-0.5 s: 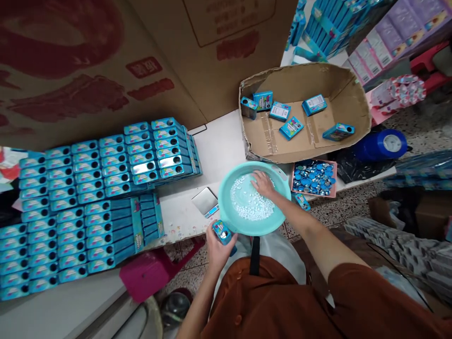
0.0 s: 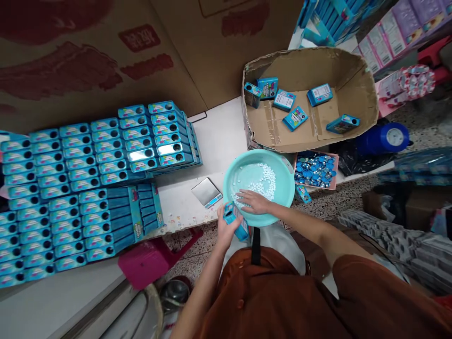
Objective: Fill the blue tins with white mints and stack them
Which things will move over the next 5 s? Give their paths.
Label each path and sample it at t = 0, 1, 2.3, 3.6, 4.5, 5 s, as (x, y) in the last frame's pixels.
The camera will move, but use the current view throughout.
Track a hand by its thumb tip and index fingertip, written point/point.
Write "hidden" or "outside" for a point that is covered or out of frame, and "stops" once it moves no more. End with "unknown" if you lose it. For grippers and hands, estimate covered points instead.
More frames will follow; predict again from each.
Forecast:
blue mint tin: (235, 221) (238, 215) (249, 197) (258, 195) (260, 191) (263, 190)
handful of white mints: hidden (254, 201) (278, 193) (275, 193) (276, 194) (276, 197)
left hand: (241, 215)/(231, 204) (251, 217)/(234, 204) (247, 192)/(246, 187) (263, 205)/(259, 195) (266, 204)/(260, 194) (271, 208)/(263, 197)
right hand: (242, 209)/(236, 201) (250, 194)/(249, 201) (281, 182)/(279, 182) (281, 175)/(276, 188) (282, 176)/(277, 190) (293, 180)/(280, 193)

